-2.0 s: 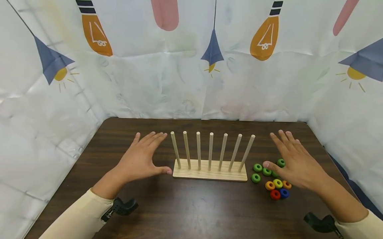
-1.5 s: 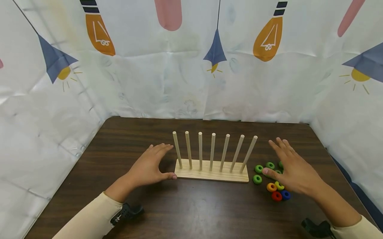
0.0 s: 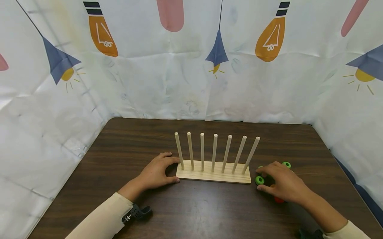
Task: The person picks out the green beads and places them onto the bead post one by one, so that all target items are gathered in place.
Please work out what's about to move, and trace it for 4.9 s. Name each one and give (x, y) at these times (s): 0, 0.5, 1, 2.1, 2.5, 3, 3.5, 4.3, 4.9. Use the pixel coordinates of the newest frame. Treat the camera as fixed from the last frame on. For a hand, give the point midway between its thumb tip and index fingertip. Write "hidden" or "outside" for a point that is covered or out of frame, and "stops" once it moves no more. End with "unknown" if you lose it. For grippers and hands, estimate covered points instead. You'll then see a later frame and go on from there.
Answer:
green wooden bead: (260, 180) (260, 180) (261, 172) (265, 153) (268, 147) (269, 140) (268, 135) (256, 133) (248, 133)
right hand: (253, 183) (253, 184) (255, 177) (258, 157) (261, 150) (263, 143) (261, 138) (250, 137) (242, 137)

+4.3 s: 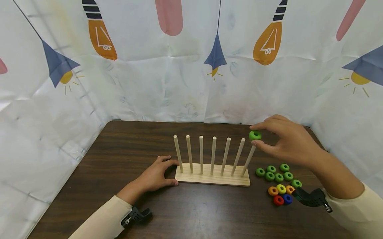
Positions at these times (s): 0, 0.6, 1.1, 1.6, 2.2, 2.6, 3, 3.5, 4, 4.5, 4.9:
green wooden bead: (255, 135) (247, 136) (240, 136) (234, 136) (226, 135) (220, 135) (214, 135) (207, 136) (202, 135) (195, 134) (191, 135)
right hand: (248, 139) (240, 139) (233, 139) (227, 140) (218, 139) (212, 139) (206, 139) (199, 139) (193, 137) (187, 137) (182, 137)

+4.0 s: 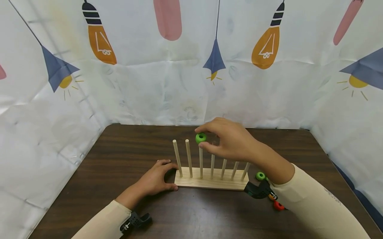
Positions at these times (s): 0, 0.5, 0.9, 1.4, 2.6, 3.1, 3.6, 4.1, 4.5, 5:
green wooden bead: (201, 138) (195, 138) (191, 138) (184, 138) (177, 159) (181, 176) stops
right hand: (193, 141) (186, 141) (182, 141) (175, 141) (165, 143) (194, 137) (238, 129) (258, 140) (257, 159) (254, 176)

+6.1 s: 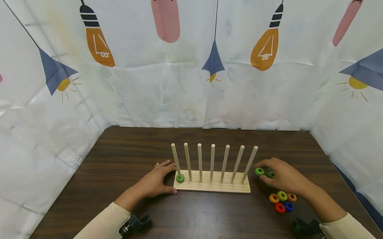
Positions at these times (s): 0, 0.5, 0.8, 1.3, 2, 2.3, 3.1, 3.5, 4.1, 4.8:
green wooden bead: (259, 171) (262, 163) (263, 159) (264, 153) (265, 146) (264, 145) (257, 143) (252, 143) (244, 143) (236, 143)
right hand: (254, 175) (256, 167) (258, 163) (259, 157) (259, 149) (259, 148) (253, 147) (248, 147) (240, 146) (232, 147)

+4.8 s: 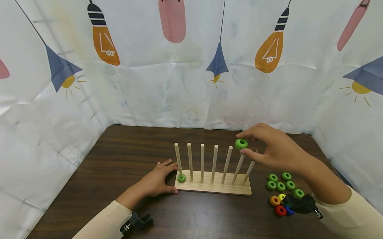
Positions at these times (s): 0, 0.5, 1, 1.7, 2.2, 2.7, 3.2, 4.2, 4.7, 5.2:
green wooden bead: (241, 144) (236, 144) (231, 144) (222, 143) (216, 144) (210, 142) (203, 142) (190, 141) (181, 140) (177, 141)
right hand: (236, 147) (231, 148) (225, 147) (215, 147) (210, 146) (203, 146) (197, 145) (182, 144) (172, 144) (168, 144)

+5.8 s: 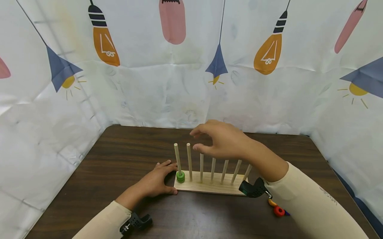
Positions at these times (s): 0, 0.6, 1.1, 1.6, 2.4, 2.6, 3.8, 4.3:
green wooden bead: (271, 178) (271, 178) (271, 178) (271, 178) (271, 178) (270, 176) (269, 165) (271, 160)
right hand: (187, 143) (231, 137) (261, 144) (267, 168) (268, 183) (267, 182) (264, 169) (265, 166)

